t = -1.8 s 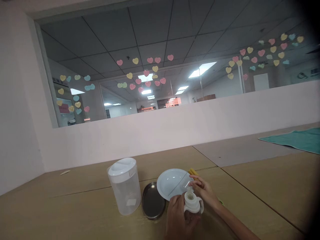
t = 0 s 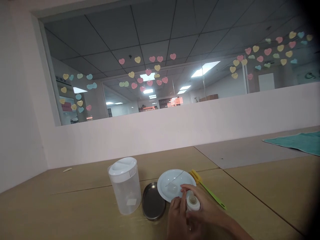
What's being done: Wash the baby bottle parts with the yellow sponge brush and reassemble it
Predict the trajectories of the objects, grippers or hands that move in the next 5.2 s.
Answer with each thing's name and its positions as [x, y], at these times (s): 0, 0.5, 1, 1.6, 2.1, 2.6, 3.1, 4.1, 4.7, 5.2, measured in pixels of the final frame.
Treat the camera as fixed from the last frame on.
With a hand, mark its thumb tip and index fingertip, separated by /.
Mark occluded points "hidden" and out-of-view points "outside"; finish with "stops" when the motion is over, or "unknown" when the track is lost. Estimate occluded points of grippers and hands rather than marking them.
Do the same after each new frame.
clear baby bottle body with white handles: [193, 217] [192, 214] [192, 213] [191, 215] [191, 210] stops
white bottle collar ring: [193, 203] [190, 200] [192, 195] [191, 199] [196, 183] [185, 167] [181, 182] [168, 191] [170, 194] [167, 191]
clear silicone nipple: [193, 198] [190, 194] [195, 191] [192, 197] [199, 182] [185, 165] [181, 180] [171, 189] [172, 189] hidden
bottle straw with white weighted tip: hidden hidden hidden hidden [192, 197] [183, 180] hidden hidden hidden hidden
left hand: [197, 220]/[186, 190] [194, 218]/[183, 189] [195, 216]/[183, 189] [195, 216]/[184, 190] [196, 216]/[183, 189] [196, 217]/[183, 190] [198, 218]/[182, 190] [169, 196]/[164, 186] [173, 198]/[166, 186] [168, 194]/[163, 184]
right hand: [192, 214]/[184, 186] [193, 207]/[186, 191] [196, 201]/[188, 184] [195, 211]/[185, 190] [195, 192]/[191, 175] [183, 171]/[184, 161] [179, 187]/[182, 182] [167, 202]/[171, 194] [168, 190]/[173, 188] [185, 185]/[183, 183]

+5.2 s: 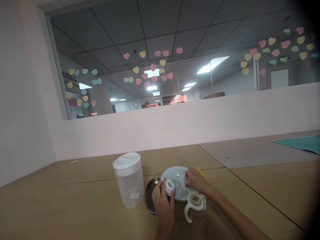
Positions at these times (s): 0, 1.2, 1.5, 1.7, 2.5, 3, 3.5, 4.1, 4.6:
clear plastic pitcher with white lid: [130, 180] [129, 181] [129, 180] [131, 179] [148, 175] [148, 173] [147, 172] [156, 174] [159, 175]
white bottle collar ring: [170, 187] [179, 191] stops
left hand: [171, 189]/[166, 180] [141, 184]/[116, 189] [140, 183]/[117, 186] [140, 183]/[117, 186] [150, 186]/[141, 176] [151, 185]/[141, 176] [154, 184]/[131, 178] [158, 189]/[138, 178] [157, 189]/[144, 179]
right hand: [188, 182]/[186, 180] [220, 180]/[218, 179] [218, 181]/[217, 184] [218, 181]/[217, 185] [215, 183]/[216, 186] stops

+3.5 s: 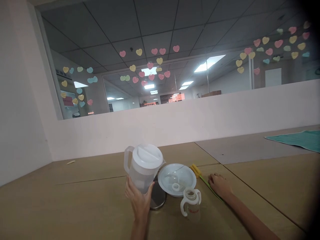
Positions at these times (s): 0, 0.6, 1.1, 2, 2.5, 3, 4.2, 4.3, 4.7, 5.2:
clear plastic pitcher with white lid: [144, 170] [153, 172] [157, 173] [128, 178] stops
yellow sponge brush with green handle: [206, 182] [206, 182] [206, 182] [206, 182] [206, 182] [206, 182] [206, 182] [206, 182] [205, 180] [209, 169]
bottle straw with white weighted tip: hidden hidden hidden hidden hidden hidden [178, 189] [178, 189] [173, 186] [170, 182]
left hand: [151, 181]/[129, 176] [155, 185]/[135, 176] [154, 186]/[141, 177] [140, 182]/[116, 186] [157, 183]/[153, 176] [178, 183]/[183, 186] [184, 187]/[179, 190] [183, 186]/[178, 190] [176, 181]/[173, 186] [174, 180]/[170, 173]
right hand: [210, 178]/[212, 181] [211, 179]/[212, 181] [211, 179]/[212, 181] [209, 178]/[211, 182] [205, 183]/[207, 185] [205, 182]/[206, 184] [205, 182]/[206, 184] [205, 182]/[206, 184] [205, 181]/[206, 184] [208, 169]/[207, 171]

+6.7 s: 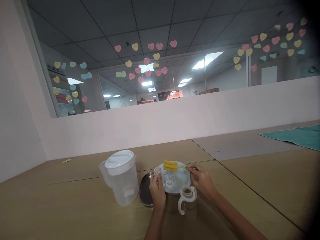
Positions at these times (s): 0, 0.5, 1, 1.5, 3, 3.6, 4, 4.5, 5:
yellow sponge brush with green handle: [186, 168] [186, 174] [189, 167] [191, 169] [186, 174] [187, 172] [188, 171] [189, 169] [195, 165]
clear dome bottle cap: [170, 176] [170, 176] [170, 176] [170, 176] [159, 171] [148, 176] [151, 182] [150, 179] [150, 176]
bottle straw with white weighted tip: [158, 174] [157, 173] [143, 172] [148, 180] [142, 191] stops
left hand: [161, 173]/[162, 173] [161, 173]/[162, 172] [146, 173]/[147, 172] [148, 181]/[148, 176] [163, 172]/[159, 165] [151, 174]/[145, 170] [151, 185]/[148, 177] [155, 180]/[157, 175] [178, 179]/[180, 178]
right hand: [193, 172]/[184, 167] [192, 174]/[184, 173] [194, 170]/[187, 165] [197, 172]/[190, 167] [195, 177]/[186, 173] [196, 177]/[187, 173] [198, 176]/[188, 173] [198, 173]/[190, 170] [201, 169]/[193, 165]

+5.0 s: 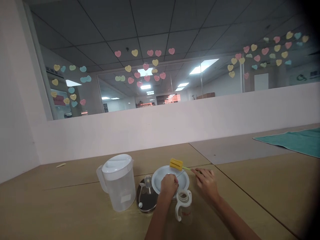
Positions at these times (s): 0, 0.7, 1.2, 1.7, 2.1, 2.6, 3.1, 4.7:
yellow sponge brush with green handle: [191, 170] [190, 179] stops
white bottle collar ring: [167, 190] [167, 190] [167, 190] [167, 190] [168, 190] [167, 190] [175, 186] hidden
clear silicone nipple: hidden [160, 179] [148, 189] hidden hidden hidden hidden hidden
left hand: [175, 184]/[177, 183] [157, 180]/[157, 178] [148, 191]/[150, 183] [166, 188]/[169, 188] [168, 189]/[165, 193] [169, 190]/[168, 192] [171, 189]/[173, 191] unknown
right hand: [198, 174]/[190, 170] [196, 180]/[190, 177] [197, 179]/[191, 176] stops

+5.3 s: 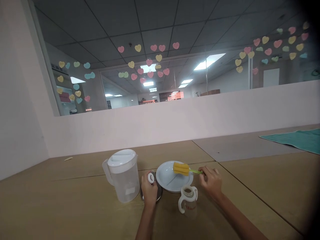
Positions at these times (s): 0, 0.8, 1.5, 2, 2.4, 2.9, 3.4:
yellow sponge brush with green handle: [198, 172] [197, 173] [198, 170] [197, 169] [196, 164] [190, 177] [186, 178]
clear baby bottle body with white handles: [189, 199] [189, 199] [189, 199] [194, 200] [187, 196] [154, 179] [160, 179]
white bottle collar ring: [151, 178] [154, 186] [153, 191] [153, 191] [153, 191] hidden hidden
left hand: [153, 181]/[152, 171] [154, 186]/[151, 182] [172, 188]/[173, 179] [198, 209]/[189, 184] [194, 201]/[186, 189] [158, 180]/[154, 171] [162, 182]/[166, 174]
right hand: [204, 173]/[200, 173] [202, 173]/[200, 176] [202, 171]/[198, 170] [202, 170]/[198, 169] [203, 171]/[197, 163] [198, 179]/[191, 173] [195, 181]/[189, 176]

